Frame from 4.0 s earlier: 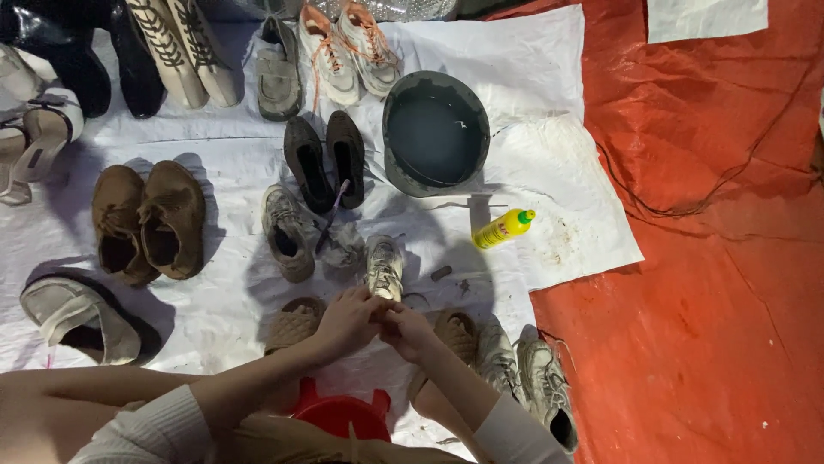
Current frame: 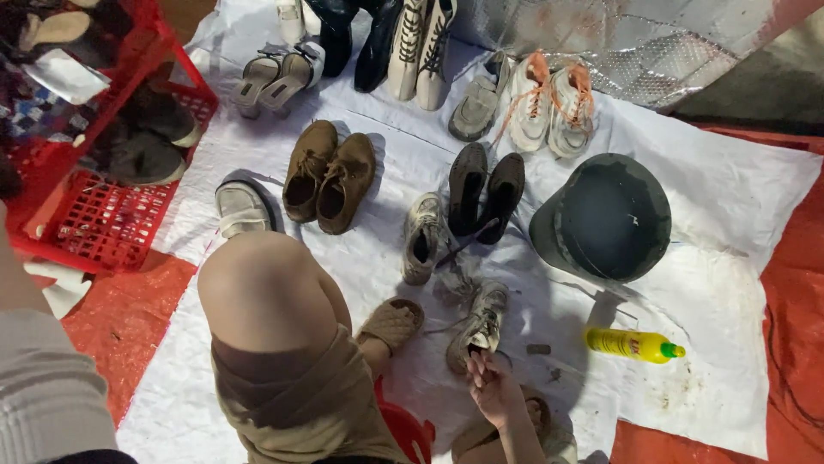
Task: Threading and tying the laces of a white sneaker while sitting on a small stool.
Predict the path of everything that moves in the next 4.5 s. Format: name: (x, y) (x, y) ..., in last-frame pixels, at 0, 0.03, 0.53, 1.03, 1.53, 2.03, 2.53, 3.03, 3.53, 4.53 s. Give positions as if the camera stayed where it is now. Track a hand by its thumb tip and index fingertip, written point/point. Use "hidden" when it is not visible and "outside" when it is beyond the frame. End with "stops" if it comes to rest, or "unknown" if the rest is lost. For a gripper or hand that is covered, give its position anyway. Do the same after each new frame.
right hand: (487, 362)/(477, 355) (486, 363)/(476, 356) (481, 372)/(477, 366) (499, 362)/(501, 359) (507, 368)/(509, 364) (494, 341)/(494, 337) (507, 339)/(502, 344) (518, 355)/(514, 363) (531, 350)/(522, 347) (523, 351)/(522, 347)

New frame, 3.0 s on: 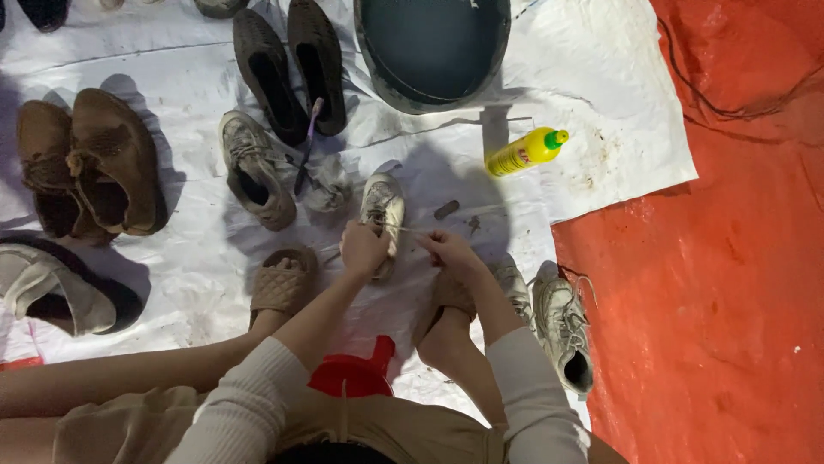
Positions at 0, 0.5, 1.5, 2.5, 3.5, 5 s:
left hand: (385, 235)/(381, 238) (377, 232)/(375, 231) (368, 248)/(363, 224) (355, 239)/(342, 243) (369, 234)/(365, 227) (387, 288)/(382, 289)
right hand: (419, 237)/(422, 246) (432, 223)/(425, 224) (428, 227)/(427, 222) (463, 233)/(455, 232) (411, 281)/(404, 274) (376, 242)/(395, 231)

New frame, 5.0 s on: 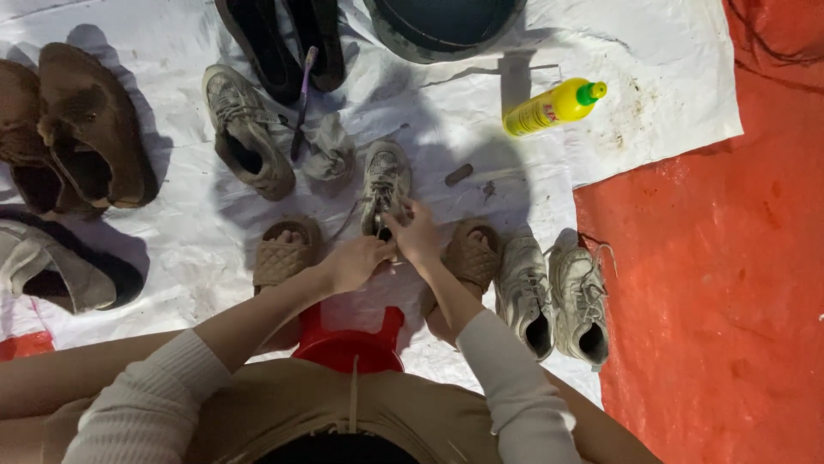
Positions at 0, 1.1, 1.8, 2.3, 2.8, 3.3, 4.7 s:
left hand: (395, 263)/(390, 263) (405, 251)/(415, 249) (364, 210)/(362, 207) (393, 228)/(388, 233) (392, 246)/(387, 223) (393, 249)/(387, 219) (385, 227)/(383, 216)
right hand: (383, 214)/(403, 201) (390, 221)/(399, 199) (395, 230)/(388, 225) (398, 235)/(392, 228) (397, 236)/(394, 232) (399, 235)/(395, 233) (412, 222)/(402, 213)

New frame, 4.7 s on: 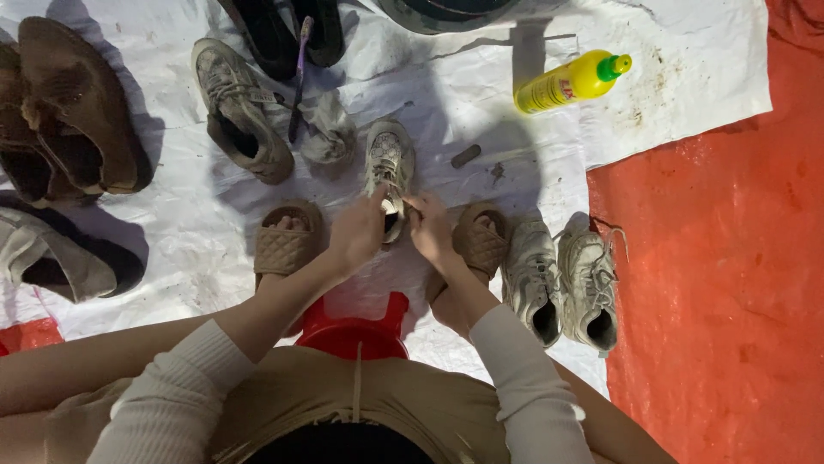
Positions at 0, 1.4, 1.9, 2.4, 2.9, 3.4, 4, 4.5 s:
left hand: (386, 212)/(384, 200) (376, 227)/(388, 201) (355, 204)/(352, 204) (395, 190)/(386, 192) (386, 194)/(387, 192) (386, 188)/(387, 186) stops
right hand: (415, 206)/(404, 196) (451, 201)/(440, 204) (462, 191)/(451, 198) (434, 176)/(432, 170) (407, 176)/(421, 163) (401, 177)/(416, 159) (393, 185)/(415, 170) (390, 197)/(416, 165)

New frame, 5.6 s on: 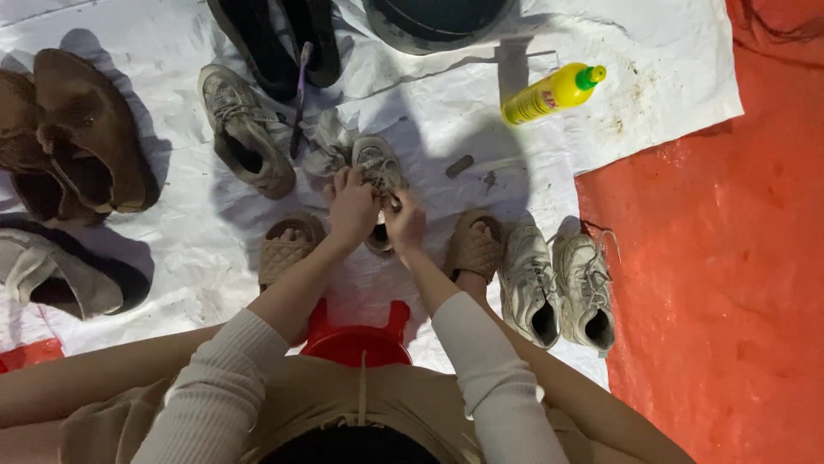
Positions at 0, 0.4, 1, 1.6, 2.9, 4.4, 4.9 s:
dirty white sneaker: (377, 189) (377, 190) (377, 192) (379, 196) (386, 166) (379, 173) (377, 171)
off-white shoelace: (381, 183) (379, 184) (380, 186) (383, 191) (384, 164) (377, 173) (372, 176)
left hand: (372, 195)/(374, 206) (379, 195)/(375, 195) (378, 199)/(376, 198) (380, 198)/(374, 202) (357, 210)/(356, 194) (370, 191)/(360, 198) (357, 192)/(354, 200)
right hand: (384, 199)/(392, 195) (386, 196)/(388, 190) (385, 195)/(390, 195) (390, 205)/(394, 208) (399, 178)/(402, 172) (395, 192)/(391, 188) (367, 199)/(383, 190)

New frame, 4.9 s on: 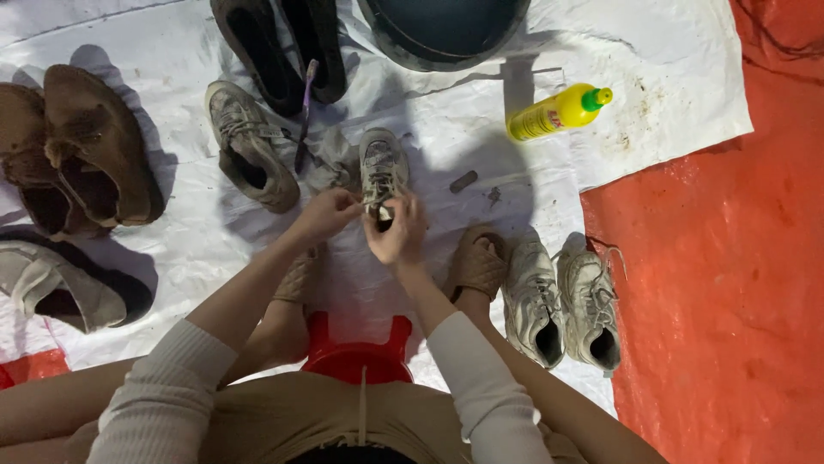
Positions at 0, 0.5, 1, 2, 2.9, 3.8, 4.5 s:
off-white shoelace: (377, 191) (376, 190) (380, 190) (377, 186) (387, 187) stops
left hand: (362, 207)/(359, 214) (352, 215)/(347, 222) (380, 209)/(367, 199) (365, 187)/(358, 202) (408, 227)/(403, 229) (395, 217)/(392, 209) (396, 205)/(392, 203)
right hand: (372, 213)/(388, 205) (377, 207)/(385, 196) (391, 214)/(391, 209) (385, 220)/(373, 208) (417, 191)/(411, 195) (431, 194)/(426, 182) (410, 187)/(423, 191)

